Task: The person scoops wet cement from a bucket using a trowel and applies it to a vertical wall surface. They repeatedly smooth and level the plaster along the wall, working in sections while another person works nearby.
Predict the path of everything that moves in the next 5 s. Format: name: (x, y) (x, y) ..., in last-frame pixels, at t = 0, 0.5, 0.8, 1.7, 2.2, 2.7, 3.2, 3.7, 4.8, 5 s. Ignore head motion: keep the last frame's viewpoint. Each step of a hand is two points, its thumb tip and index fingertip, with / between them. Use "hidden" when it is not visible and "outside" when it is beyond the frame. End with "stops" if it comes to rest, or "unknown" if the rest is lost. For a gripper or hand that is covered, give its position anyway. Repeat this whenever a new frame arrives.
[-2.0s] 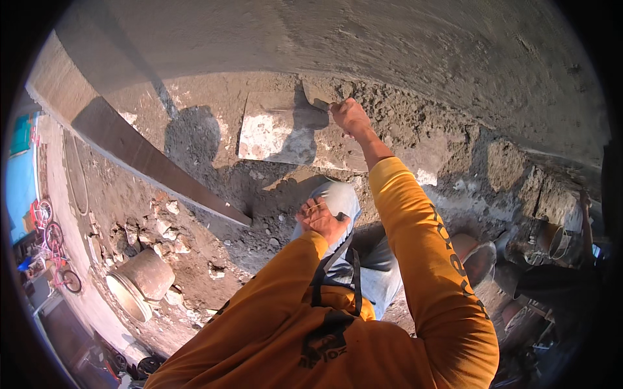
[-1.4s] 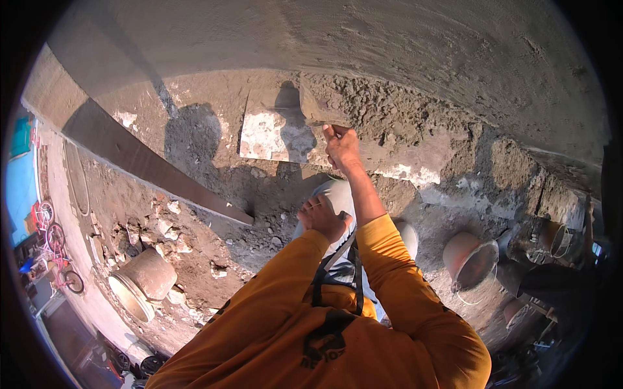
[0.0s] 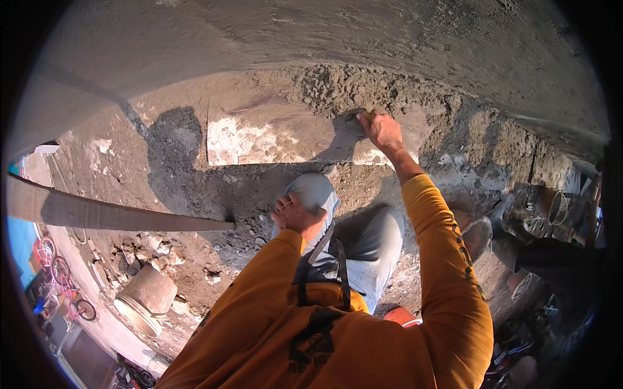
pointed metal trowel with yellow handle: (347, 113) (365, 117) (431, 169) (450, 197) (375, 116) (373, 107) (446, 185) (466, 244) (340, 88) (343, 87)
right hand: (359, 115)/(372, 118) (379, 134)/(391, 138) (433, 193)/(440, 198) (447, 217)/(433, 231) (390, 120)/(403, 121) (392, 116)/(406, 115) (451, 211)/(456, 216) (461, 253)/(448, 260) (354, 94)/(370, 92) (360, 96)/(376, 93)

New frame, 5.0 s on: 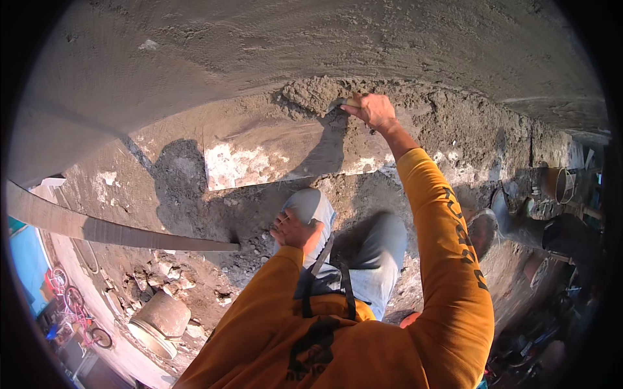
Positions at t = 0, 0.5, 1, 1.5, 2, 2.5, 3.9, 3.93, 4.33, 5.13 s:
pointed metal trowel with yellow handle: (326, 101) (433, 169) (472, 242) (360, 169) (336, 110) (350, 103) (455, 208) (440, 200) (296, 141) (310, 109)
right hand: (343, 108)/(359, 102) (437, 194)/(449, 198) (466, 253)/(452, 261) (383, 190)/(394, 198) (360, 104)/(378, 103) (367, 104)/(378, 91) (451, 229)/(438, 234) (438, 221)/(428, 229) (321, 144)/(337, 137) (329, 115)/(347, 111)

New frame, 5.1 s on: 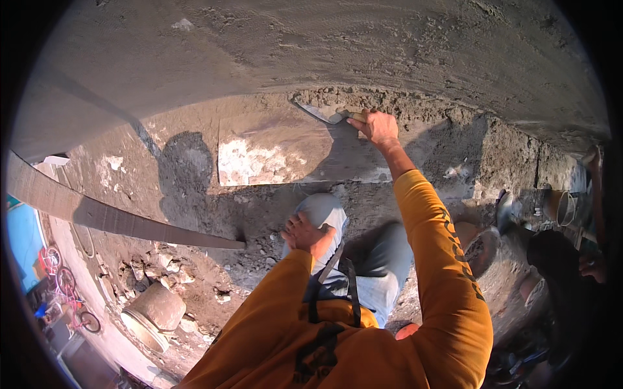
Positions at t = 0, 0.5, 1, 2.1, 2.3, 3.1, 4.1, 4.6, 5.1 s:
pointed metal trowel with yellow handle: (331, 114) (442, 210) (477, 245) (379, 118) (371, 119) (432, 175) (438, 144) (382, 131) (377, 149)
left hand: (330, 229)/(297, 213) (325, 226)/(295, 209) (322, 225)/(292, 208) (331, 230)/(302, 213) (326, 231)/(295, 217) (324, 228)/(296, 211) (325, 227)/(296, 210) (324, 228)/(298, 214) (315, 229)/(294, 214)
right hand: (350, 121)/(367, 119) (447, 239)/(455, 245) (471, 261)/(455, 270) (356, 96)/(359, 103) (343, 98)/(347, 103) (408, 178)/(411, 180) (425, 171)/(431, 168) (374, 160)/(382, 156) (345, 148)/(346, 152)

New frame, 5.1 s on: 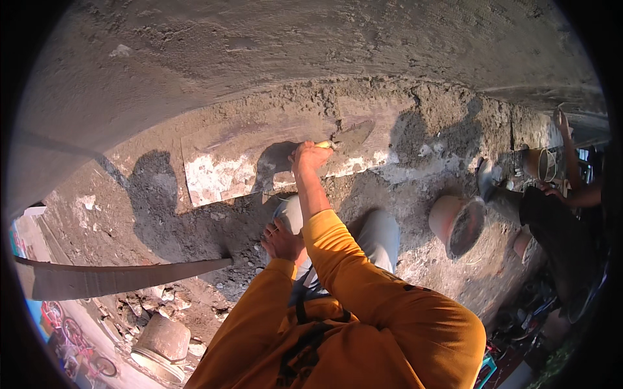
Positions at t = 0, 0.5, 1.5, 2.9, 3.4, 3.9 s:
pointed metal trowel with yellow handle: (346, 139) (346, 147) (339, 113) (393, 190) (394, 184) (398, 183)
left hand: (298, 232)/(274, 220) (289, 235)/(272, 225) (295, 230)/(271, 221) (294, 226)/(263, 214) stops
right hand: (313, 144)/(314, 148) (305, 142)/(314, 147) (309, 120)/(313, 122) (403, 208)/(403, 215) (408, 200)/(408, 204) (408, 198)/(410, 205)

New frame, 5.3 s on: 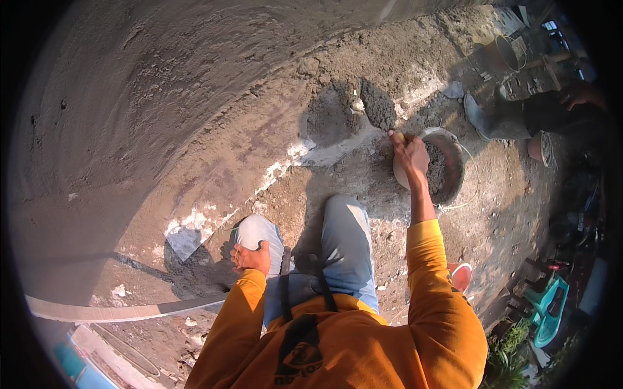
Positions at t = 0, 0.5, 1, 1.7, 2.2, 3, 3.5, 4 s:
pointed metal trowel with yellow handle: (382, 114) (444, 174) (340, 156) (335, 123) (358, 138) (329, 77) (421, 119) (429, 138)
right hand: (394, 132)/(404, 140) (449, 188)/(456, 194) (356, 165)/(367, 167) (354, 132)/(365, 143) (346, 152)/(351, 158) (319, 80)/(318, 85) (410, 135)/(408, 146) (413, 160)/(422, 162)

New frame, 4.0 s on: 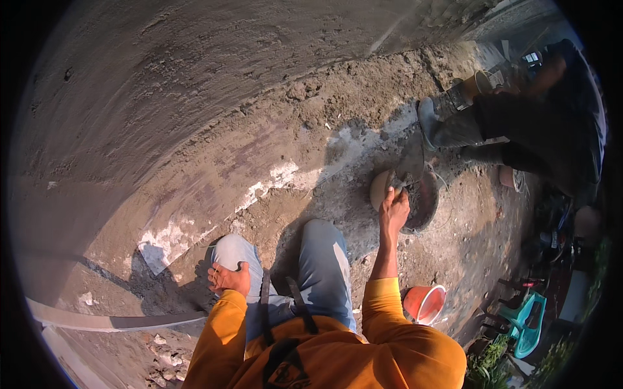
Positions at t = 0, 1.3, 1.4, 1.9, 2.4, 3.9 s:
pointed metal trowel with yellow handle: (408, 167) (339, 87) (345, 93) (426, 182) (391, 170) (363, 109)
right hand: (392, 188)/(400, 190) (331, 90)/(329, 96) (336, 97)/(334, 103) (416, 194)/(413, 202) (372, 183)/(375, 189) (349, 113)/(348, 119)

